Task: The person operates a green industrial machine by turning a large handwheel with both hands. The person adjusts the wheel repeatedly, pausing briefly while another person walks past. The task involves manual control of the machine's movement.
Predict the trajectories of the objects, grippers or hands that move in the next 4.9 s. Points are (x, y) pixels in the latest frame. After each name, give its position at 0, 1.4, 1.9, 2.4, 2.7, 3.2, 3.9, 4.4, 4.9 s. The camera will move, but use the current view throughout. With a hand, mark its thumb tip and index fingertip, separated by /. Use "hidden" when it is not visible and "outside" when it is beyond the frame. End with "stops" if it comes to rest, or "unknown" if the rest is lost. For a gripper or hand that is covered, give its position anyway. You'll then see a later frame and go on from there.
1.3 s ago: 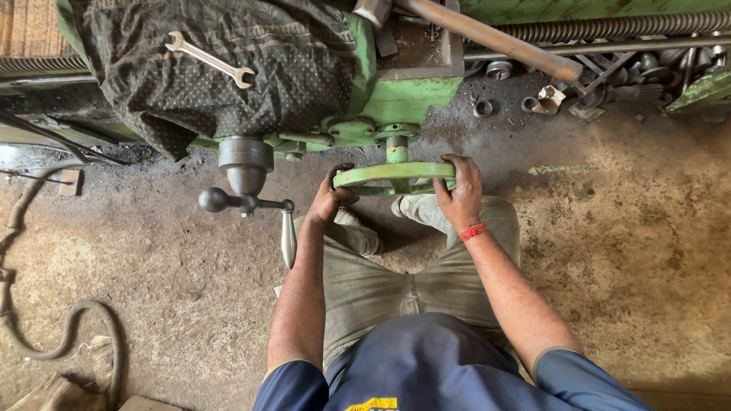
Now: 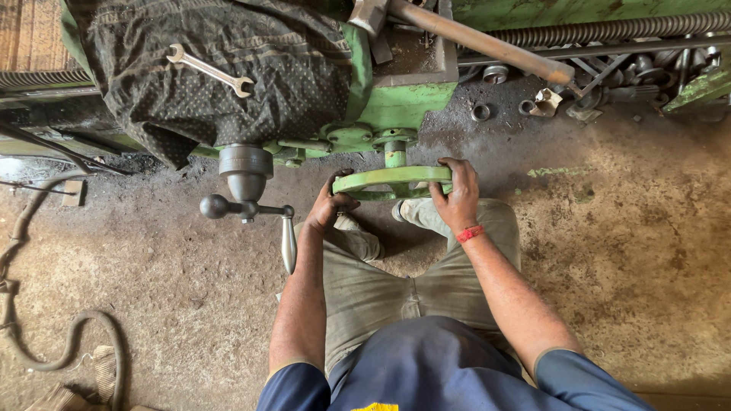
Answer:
left hand: (351, 201)/(350, 171) (352, 203)/(351, 173) (351, 202)/(351, 173) (351, 204)/(351, 174) (350, 204)/(352, 173) (355, 197)/(346, 174) (360, 180)/(351, 170) stops
right hand: (433, 182)/(444, 161) (428, 184)/(442, 160) (411, 189)/(425, 160) (375, 194)/(394, 170) (371, 194)/(394, 170) (369, 192)/(390, 168) (367, 194)/(384, 167) (403, 188)/(415, 164) (405, 190)/(422, 168)

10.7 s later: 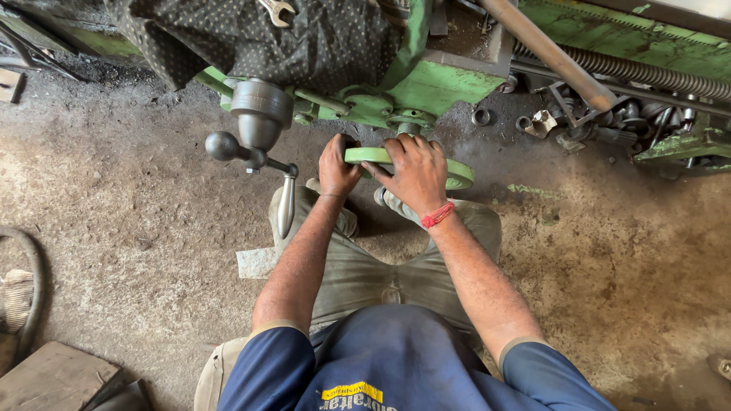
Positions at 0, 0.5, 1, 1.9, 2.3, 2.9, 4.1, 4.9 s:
right hand: (366, 165)/(389, 148) (367, 165)/(390, 148) (360, 163)/(383, 145) (357, 164)/(375, 137) (382, 162)/(395, 145) (437, 175)/(447, 161) (444, 183)/(457, 168) (436, 184)/(452, 168)

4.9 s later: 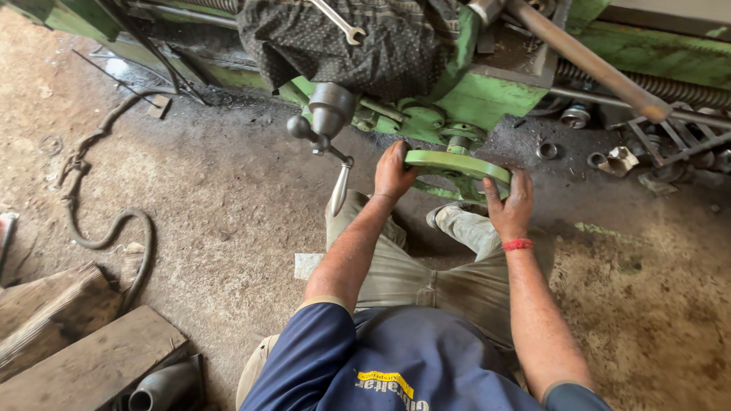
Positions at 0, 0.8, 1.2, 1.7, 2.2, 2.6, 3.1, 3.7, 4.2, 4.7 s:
large green handwheel: (455, 169) (454, 171) (455, 166) (466, 166) (467, 170) (489, 171) (448, 158) (443, 152) stops
left hand: (416, 163)/(407, 152) (417, 159)/(407, 154) (418, 158)/(414, 147) (421, 159)/(416, 151) (426, 165)/(423, 149) (447, 160)/(441, 145) (406, 157)/(398, 144) (401, 152)/(394, 140) (403, 152)/(396, 140) (407, 149)/(396, 128)
right hand: (483, 180)/(502, 167) (483, 181)/(504, 170) (484, 179)/(508, 167) (496, 181)/(520, 169) (494, 184)/(523, 172) (511, 186)/(540, 180) (488, 171)/(502, 158) (480, 163)/(493, 152) (481, 166)/(497, 152) (478, 164)/(495, 147)

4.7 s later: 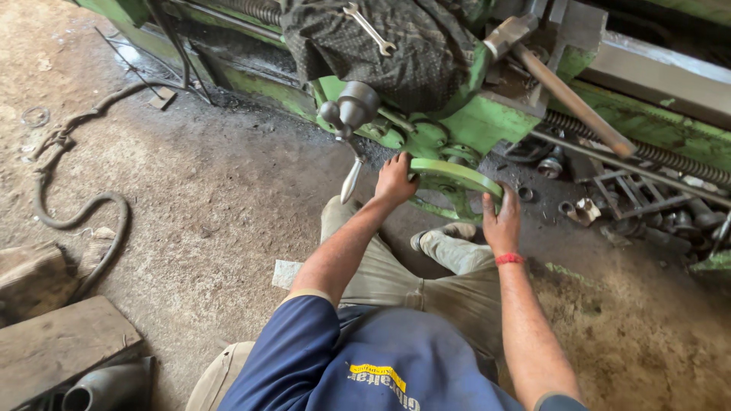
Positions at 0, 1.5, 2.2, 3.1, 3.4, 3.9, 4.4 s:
large green handwheel: (452, 178) (458, 193) (463, 192) (453, 187) stops
left hand: (417, 177)/(410, 157) (436, 189)/(432, 168) (433, 184)/(430, 170) (423, 179)/(419, 167) stops
right hand: (484, 195)/(499, 183) (489, 206)/(498, 198) (481, 202)/(504, 192) (467, 194)/(486, 182) stops

